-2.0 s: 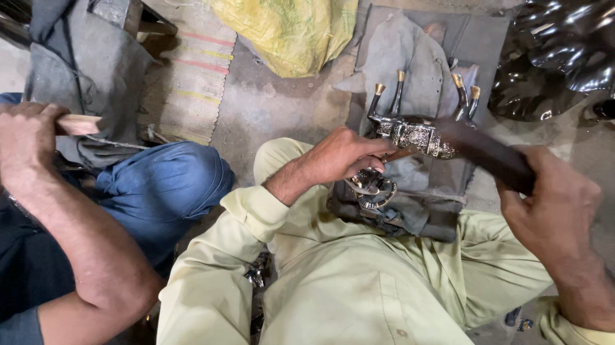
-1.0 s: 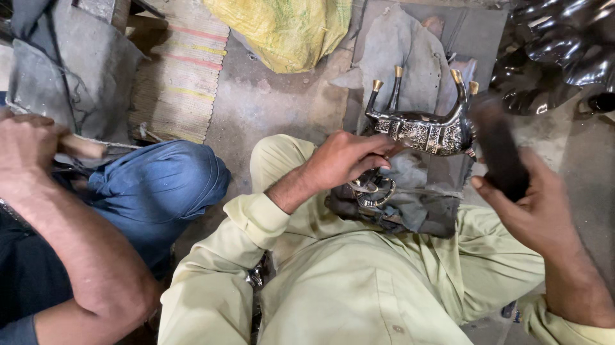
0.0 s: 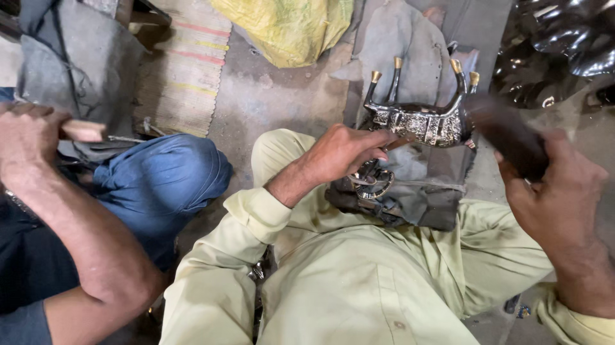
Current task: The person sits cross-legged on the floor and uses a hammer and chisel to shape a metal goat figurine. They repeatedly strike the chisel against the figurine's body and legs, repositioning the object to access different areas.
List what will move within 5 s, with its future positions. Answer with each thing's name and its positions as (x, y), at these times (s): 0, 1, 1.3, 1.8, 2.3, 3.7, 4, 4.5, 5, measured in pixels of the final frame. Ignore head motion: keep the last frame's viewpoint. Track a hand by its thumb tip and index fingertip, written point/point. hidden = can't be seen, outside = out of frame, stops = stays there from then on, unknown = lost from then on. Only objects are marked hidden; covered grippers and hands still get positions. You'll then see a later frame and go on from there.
dark wooden mallet stick: (509, 137) (494, 146) (474, 145) (515, 151) (522, 166) (491, 135) (519, 134) (486, 139) (485, 132)
small metal chisel: (395, 144) (392, 147) (357, 107) (410, 120) (412, 127) (405, 118) (407, 117) (402, 120) (398, 123)
left hand: (382, 159)/(391, 136) (361, 158)/(387, 137) (366, 128)/(360, 110) (401, 130)/(417, 113) (398, 127)/(417, 116) (393, 126)/(410, 112) (393, 122)/(409, 109) (389, 127)/(407, 114) (390, 134)/(398, 117)
right hand: (509, 161)/(521, 141) (503, 161)/(522, 140) (466, 178)/(486, 155) (516, 172)/(545, 160) (545, 182)/(560, 156) (535, 161)/(549, 140) (533, 160)/(548, 141) (535, 158)/(548, 140) (534, 157)/(538, 132)

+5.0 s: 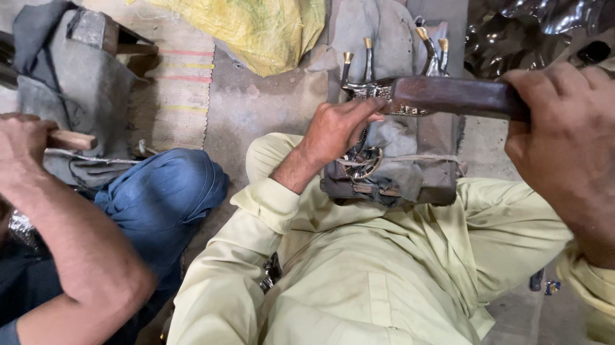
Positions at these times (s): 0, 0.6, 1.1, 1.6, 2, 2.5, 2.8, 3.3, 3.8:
dark wooden mallet stick: (468, 98) (497, 66) (464, 77) (464, 94) (462, 101) (461, 99) (466, 107) (497, 148) (493, 105)
small metal chisel: (382, 106) (375, 98) (368, 107) (364, 115) (367, 120) (370, 121) (345, 119) (320, 92) (371, 89)
left hand: (378, 120)/(382, 100) (365, 115)/(370, 94) (359, 120)/(364, 100) (355, 128)/(366, 111) (359, 132)/(368, 116) (367, 135)/(368, 117) (357, 125)/(351, 117) (337, 119)/(330, 101) (364, 112)/(370, 89)
right hand: (522, 114)/(520, 87) (500, 97)/(506, 71) (491, 96)/(494, 72) (502, 100)/(499, 82) (496, 99)/(499, 87) (500, 101)/(497, 86) (501, 122)/(497, 95) (481, 164)/(474, 152) (480, 139)/(499, 114)

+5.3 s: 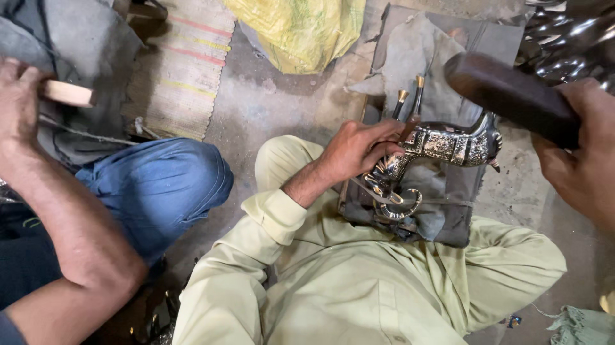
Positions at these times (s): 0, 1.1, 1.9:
dark wooden mallet stick: (517, 100) (489, 134) (490, 147)
small metal chisel: (406, 131) (406, 144) (407, 150)
left hand: (397, 151)/(401, 126) (396, 159)/(407, 138) (386, 161)/(402, 141)
right hand: (536, 134)/(539, 108) (530, 145)/(537, 127) (526, 162)/(537, 141)

